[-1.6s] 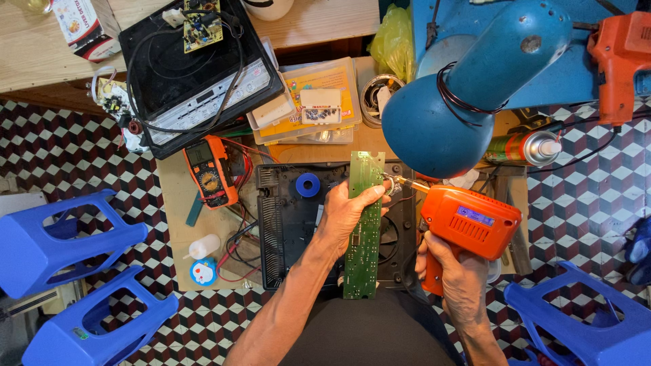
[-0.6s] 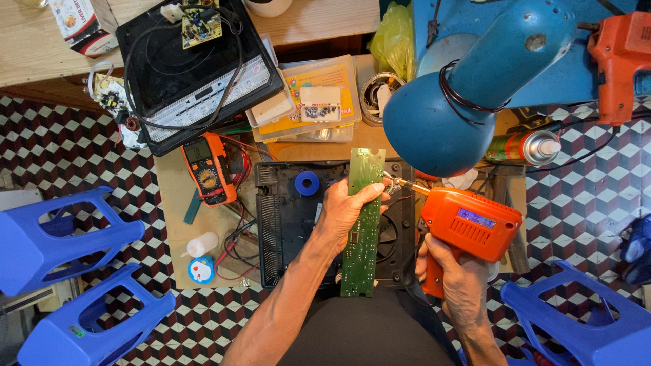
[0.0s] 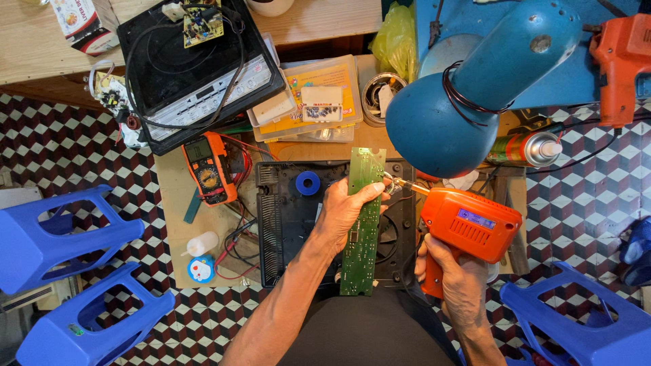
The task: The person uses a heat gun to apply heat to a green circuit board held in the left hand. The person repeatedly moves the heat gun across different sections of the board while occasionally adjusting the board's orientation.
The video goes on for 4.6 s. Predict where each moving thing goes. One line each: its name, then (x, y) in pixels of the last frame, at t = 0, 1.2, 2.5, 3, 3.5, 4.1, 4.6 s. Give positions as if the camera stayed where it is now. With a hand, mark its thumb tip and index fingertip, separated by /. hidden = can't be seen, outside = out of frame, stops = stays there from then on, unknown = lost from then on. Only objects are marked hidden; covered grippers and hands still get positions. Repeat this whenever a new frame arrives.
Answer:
long green circuit board: (362, 222) (361, 222) (361, 222) (361, 222) (363, 227) (360, 248) (357, 248)
orange soldering heat gun: (469, 225) (469, 222) (470, 224) (470, 224) (488, 229) (494, 239) (491, 239)
left hand: (380, 184)/(383, 180) (379, 186)/(383, 180) (379, 186)/(385, 180) (379, 186)/(386, 181) (373, 187)/(384, 178) (359, 185)/(376, 172) (359, 187)/(375, 180)
right hand: (430, 241)/(428, 238) (430, 237)/(427, 234) (431, 239)/(429, 232) (430, 238)/(428, 231) (447, 241)/(442, 228) (457, 247)/(450, 237) (455, 248)/(449, 238)

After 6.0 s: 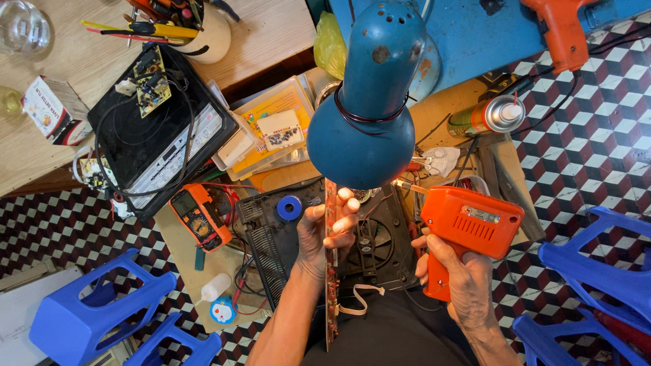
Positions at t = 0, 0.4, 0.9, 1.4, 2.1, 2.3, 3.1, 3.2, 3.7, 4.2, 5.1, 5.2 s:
long green circuit board: (332, 261) (334, 261) (351, 244) (331, 207) (311, 219) (313, 220) (312, 222) (312, 221) (356, 237) (363, 256) (349, 251) (348, 249)
orange soldering heat gun: (469, 224) (467, 223) (466, 222) (470, 222) (474, 224) (474, 223) (476, 223) (476, 222) (463, 220) (464, 225) (460, 243) (465, 244)
left hand: (322, 208)/(344, 195) (326, 202)/(345, 193) (351, 199)/(359, 189) (342, 209)/(332, 201) (348, 201)/(342, 193) (348, 201)/(342, 192) (348, 205)/(342, 196) (347, 203)/(343, 194) (360, 193)/(362, 185) (357, 209)/(364, 204) (336, 220)/(357, 211) (333, 215)/(355, 211)
right hand: (434, 239)/(429, 230) (432, 240)/(427, 230) (429, 240)/(426, 229) (434, 241)/(430, 232) (437, 243)/(432, 232) (437, 243)/(432, 232) (439, 241)/(433, 232) (439, 241)/(435, 233) (427, 240)/(424, 229) (428, 244)/(423, 236) (425, 262)/(423, 249) (427, 263)/(425, 248)

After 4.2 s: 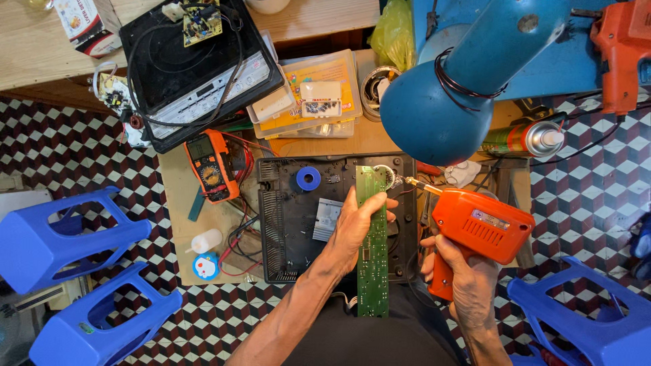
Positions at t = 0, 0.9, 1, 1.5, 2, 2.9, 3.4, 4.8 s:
long green circuit board: (372, 241) (358, 234) (357, 232) (402, 257) (385, 252) (374, 248) (375, 257) (375, 254)
orange soldering heat gun: (481, 227) (473, 243) (477, 244) (490, 242) (485, 246) (473, 240) (472, 240) (472, 245)
left hand: (379, 194)/(381, 192) (353, 201)/(375, 197) (350, 196)/(372, 197) (387, 207)/(399, 213) (374, 201)/(382, 186) (366, 196)/(369, 179) (372, 199)/(381, 174) (365, 193)/(369, 166)
right hand: (443, 239)/(437, 231) (436, 255)/(433, 243) (438, 256)/(436, 243) (445, 250)/(441, 239) (441, 256)/(435, 244) (437, 257)/(428, 253) (437, 256)/(429, 253) (434, 262)/(429, 266)

